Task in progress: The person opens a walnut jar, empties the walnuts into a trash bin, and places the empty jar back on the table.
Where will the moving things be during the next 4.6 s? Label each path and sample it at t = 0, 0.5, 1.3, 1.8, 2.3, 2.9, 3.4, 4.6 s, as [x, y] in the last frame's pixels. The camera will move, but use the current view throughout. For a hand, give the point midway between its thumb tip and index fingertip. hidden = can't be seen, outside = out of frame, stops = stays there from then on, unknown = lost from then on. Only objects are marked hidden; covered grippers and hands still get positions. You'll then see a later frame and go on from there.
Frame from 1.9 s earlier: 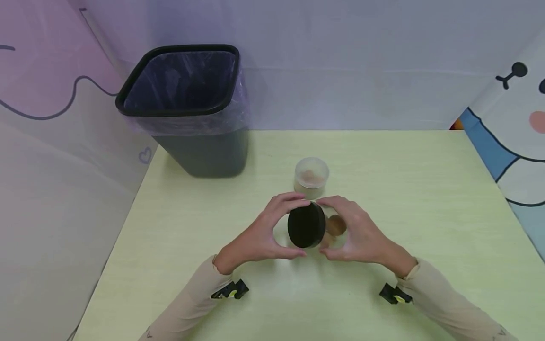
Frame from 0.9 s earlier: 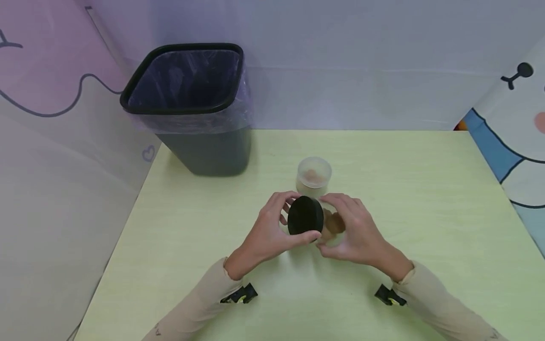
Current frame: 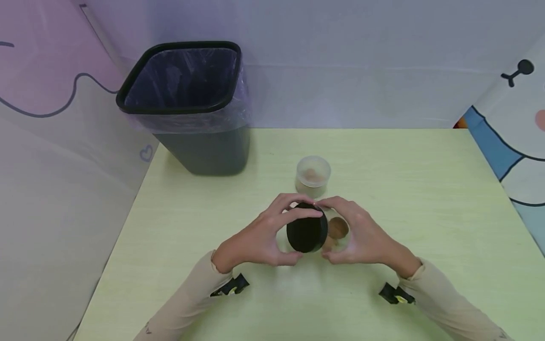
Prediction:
left hand: [309, 235] [310, 223] [310, 237] [313, 228] [308, 242] [312, 233] stops

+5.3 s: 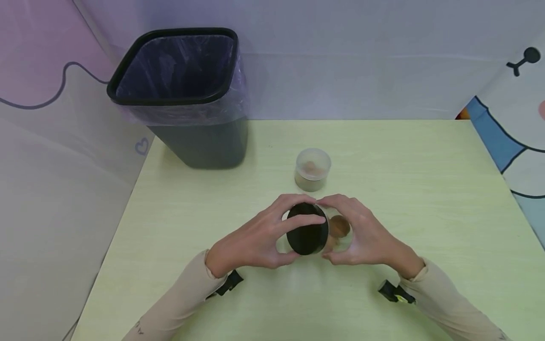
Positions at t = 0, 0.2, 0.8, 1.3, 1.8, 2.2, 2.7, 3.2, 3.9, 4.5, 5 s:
clear plastic walnut jar: [325, 229] [326, 229] [327, 227] [328, 226] [330, 226] [331, 224] [332, 224] [334, 223] [336, 217] [334, 210] [333, 207]
black round jar lid: [307, 228] [306, 228] [302, 224] [291, 223] [284, 224] [277, 223] [269, 226] [264, 227] [260, 228] stops
left hand: [309, 237] [312, 233] [307, 226] [297, 225] [291, 225] [284, 223] [278, 225] [272, 227] [267, 228] stops
right hand: [318, 229] [319, 230] [320, 228] [322, 226] [325, 227] [329, 226] [332, 225] [333, 225] [335, 218] [334, 212] [332, 208]

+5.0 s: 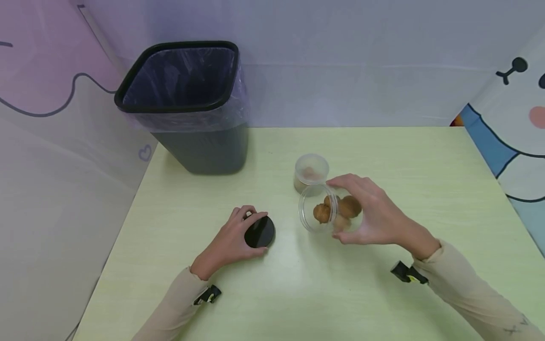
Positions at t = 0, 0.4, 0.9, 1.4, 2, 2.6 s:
clear plastic walnut jar: [331, 209] [329, 205] [326, 199] [326, 193] [326, 181] [324, 171]
left hand: [266, 233] [264, 232] [264, 234] [263, 233] [244, 202] [211, 176]
right hand: [330, 210] [328, 205] [325, 200] [325, 194] [326, 184] [323, 173]

